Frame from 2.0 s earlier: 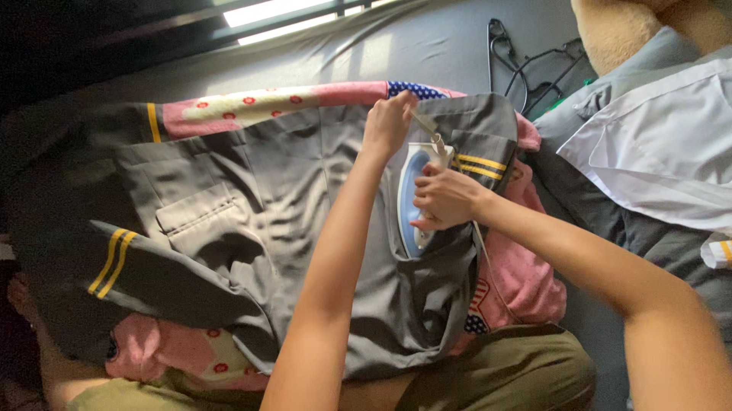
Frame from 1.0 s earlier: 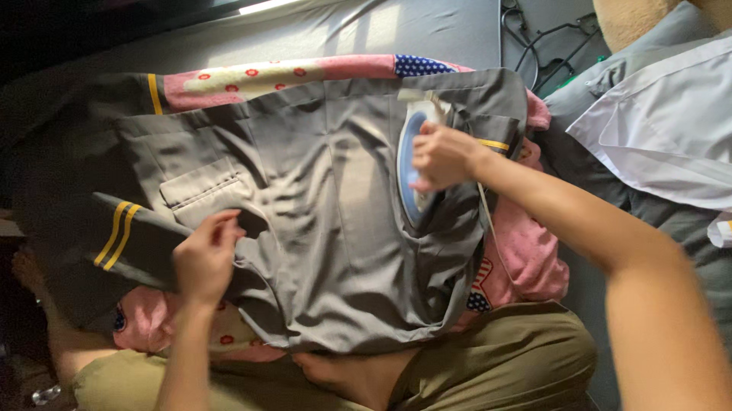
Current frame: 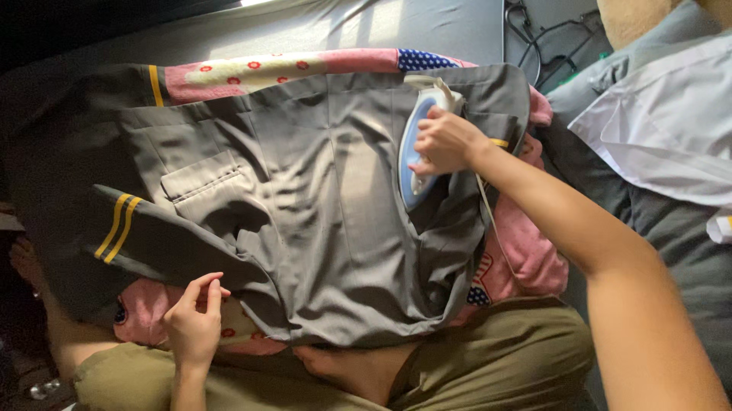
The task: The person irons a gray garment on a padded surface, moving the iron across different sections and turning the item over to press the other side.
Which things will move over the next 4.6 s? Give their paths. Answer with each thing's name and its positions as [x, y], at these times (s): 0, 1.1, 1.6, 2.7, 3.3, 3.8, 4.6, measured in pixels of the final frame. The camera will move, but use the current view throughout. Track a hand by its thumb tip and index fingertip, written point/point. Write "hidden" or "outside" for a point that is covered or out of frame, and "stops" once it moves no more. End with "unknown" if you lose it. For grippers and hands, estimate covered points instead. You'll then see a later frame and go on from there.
blue and white clothes iron: [422, 148] [426, 156] [438, 136] [367, 186] [369, 153] [354, 233] [312, 195]
left hand: [215, 283]/[217, 274] [382, 243]/[384, 237] [361, 244]/[363, 239] [318, 309]/[314, 301] [317, 310]/[313, 304] [297, 291]/[295, 287] [227, 213]/[226, 211]
right hand: [412, 176]/[434, 157] [413, 179]/[436, 162] [420, 153]/[446, 136] [363, 167]/[378, 175] [365, 126]/[381, 134] [340, 215]/[355, 214] [294, 176]/[315, 176]

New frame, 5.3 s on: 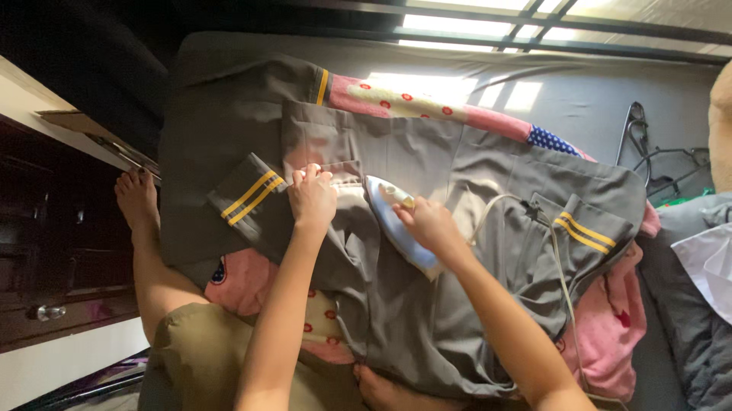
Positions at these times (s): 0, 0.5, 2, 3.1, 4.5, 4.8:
blue and white clothes iron: [404, 224] [400, 177] [478, 174] [430, 268] [396, 285] [393, 295]
left hand: [328, 186]/[327, 179] [326, 186]/[328, 179] [322, 187]/[325, 180] [320, 185]/[323, 178] [314, 283]/[310, 277] [314, 284]/[311, 278]
right hand: [392, 204]/[404, 202] [393, 152]/[407, 158] [478, 150]/[485, 167] [421, 256]/[432, 256] [385, 270]/[402, 273] [379, 287]/[402, 284]

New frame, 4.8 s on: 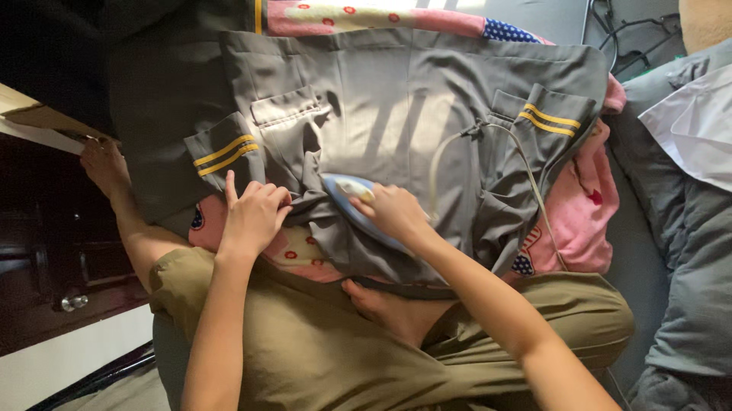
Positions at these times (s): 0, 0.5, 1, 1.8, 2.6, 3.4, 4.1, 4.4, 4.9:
blue and white clothes iron: [366, 207] [413, 223] [370, 173] [359, 197] [356, 187] [404, 153] [349, 195] [355, 203] [345, 179]
right hand: [351, 200]/[374, 197] [397, 229]/[424, 224] [353, 162]/[379, 166] [339, 197]/[365, 196] [338, 181]/[363, 183] [389, 130]/[407, 138] [331, 180]/[355, 186] [333, 187]/[360, 192] [323, 166]/[350, 169]

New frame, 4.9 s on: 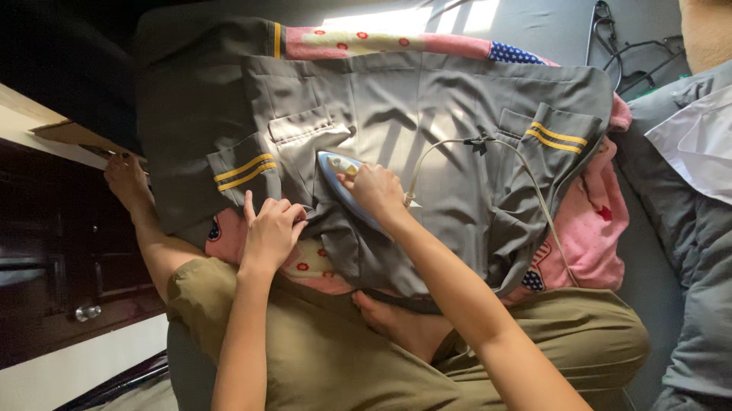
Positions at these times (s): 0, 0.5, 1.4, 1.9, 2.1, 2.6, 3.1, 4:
blue and white clothes iron: [357, 188] [392, 162] [439, 136] [412, 232] [412, 195] [415, 251] [423, 264] [410, 205]
right hand: [336, 175]/[361, 179] [377, 141]/[404, 151] [426, 116]/[443, 118] [397, 229]/[419, 226] [398, 187]/[422, 190] [403, 248]/[426, 250] [411, 265]/[436, 261] [394, 195]/[418, 198]

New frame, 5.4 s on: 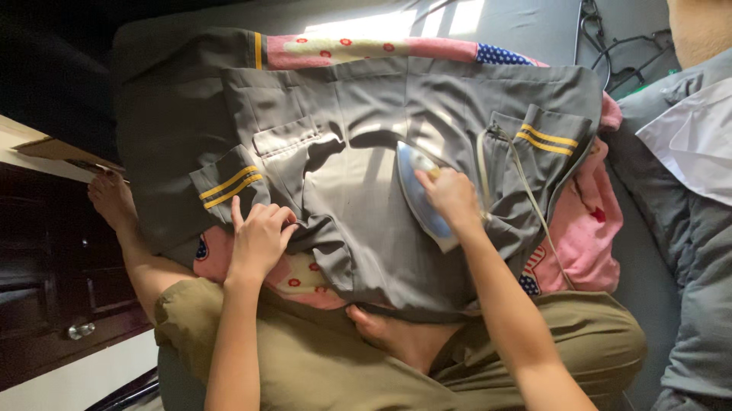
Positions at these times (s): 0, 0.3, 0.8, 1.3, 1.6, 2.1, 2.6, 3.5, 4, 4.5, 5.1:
blue and white clothes iron: [428, 194] [390, 213] [384, 129] [384, 233] [350, 190] [348, 203] [404, 225] [410, 239] [420, 166] [449, 162] [420, 219]
gray jacket with yellow cuff stripes: [397, 185] [397, 185] [397, 185] [397, 185] [397, 185] [397, 185] [397, 185] [388, 170] [381, 180] [382, 170] [386, 152]
left hand: [297, 226]/[290, 222] [299, 227]/[293, 222] [297, 227]/[292, 222] [298, 230]/[292, 225] [299, 231]/[292, 227] [302, 230]/[295, 227] [296, 129]/[288, 130] [352, 94]/[347, 87] [373, 61]/[369, 53] unknown
right hand: [413, 171]/[432, 180] [375, 201]/[402, 202] [371, 106]/[391, 107] [369, 232]/[395, 228] [331, 176]/[358, 181] [332, 194]/[357, 197] [392, 203]/[414, 214] [396, 233]/[421, 241] [411, 153]/[435, 164] [448, 153]/[456, 169] [411, 198]/[427, 212]

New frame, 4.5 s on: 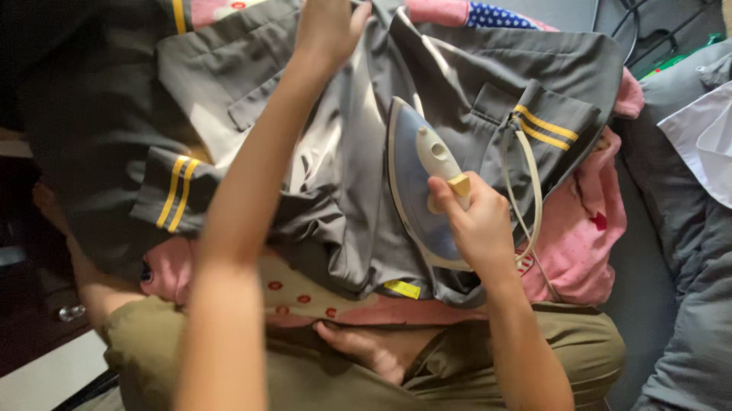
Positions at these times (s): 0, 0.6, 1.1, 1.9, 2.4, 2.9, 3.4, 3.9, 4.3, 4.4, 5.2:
blue and white clothes iron: [432, 192] [403, 238] [368, 267] [387, 249] [430, 247] [388, 232] [388, 260] [520, 196] [729, 233] [724, 235] [653, 225]
gray jacket with yellow cuff stripes: [361, 178] [357, 173] [359, 171] [362, 174] [358, 173] [361, 177] [361, 177] [361, 177] [359, 171] [360, 177] [345, 167]
right hand: [430, 183]/[441, 196] [391, 217]/[411, 228] [351, 259]/[379, 256] [372, 233]/[394, 230] [417, 226]/[442, 231] [375, 217]/[401, 218] [365, 249]/[396, 244] [552, 167]/[533, 171] outside outside [695, 206]/[681, 233]

